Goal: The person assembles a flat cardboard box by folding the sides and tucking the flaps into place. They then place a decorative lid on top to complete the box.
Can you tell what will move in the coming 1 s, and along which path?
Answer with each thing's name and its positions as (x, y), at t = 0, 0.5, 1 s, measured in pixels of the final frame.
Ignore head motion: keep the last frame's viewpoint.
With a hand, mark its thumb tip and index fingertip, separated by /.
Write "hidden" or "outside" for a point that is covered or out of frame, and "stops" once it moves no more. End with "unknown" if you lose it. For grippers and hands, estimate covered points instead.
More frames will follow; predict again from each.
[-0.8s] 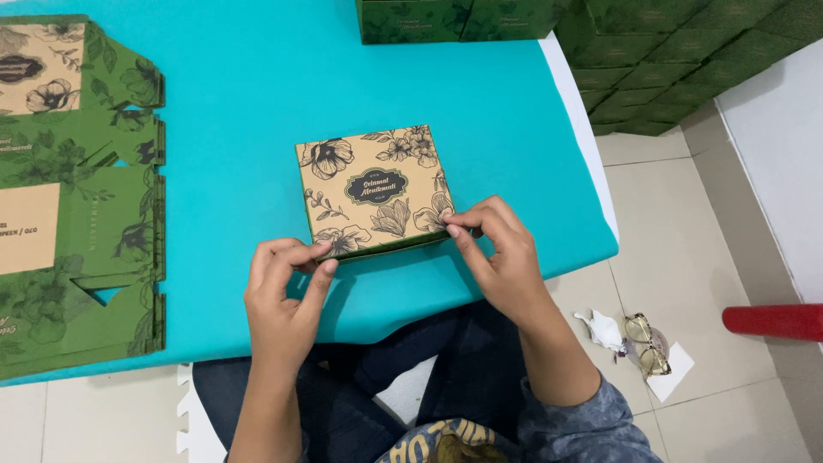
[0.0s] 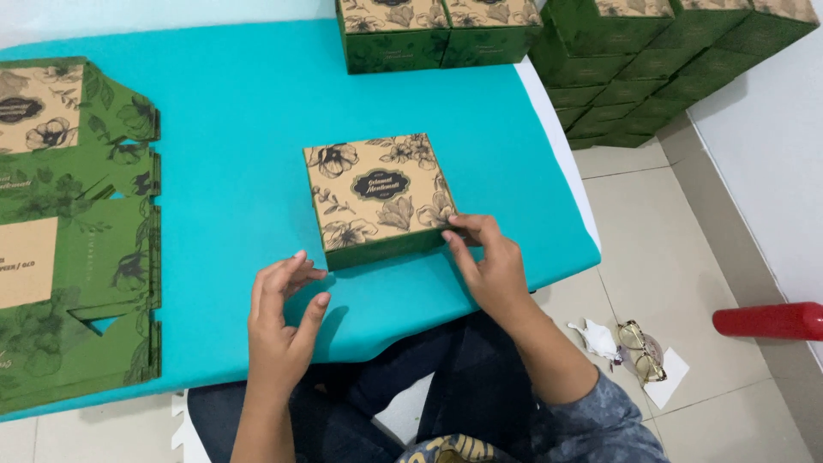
green box with floral tan lid: (381, 197) outside outside
left hand: (320, 295)/(303, 254) (347, 291)/(343, 263) (350, 287)/(344, 260)
right hand: (448, 240)/(453, 221) (521, 46)/(533, 33) (416, 7)/outside

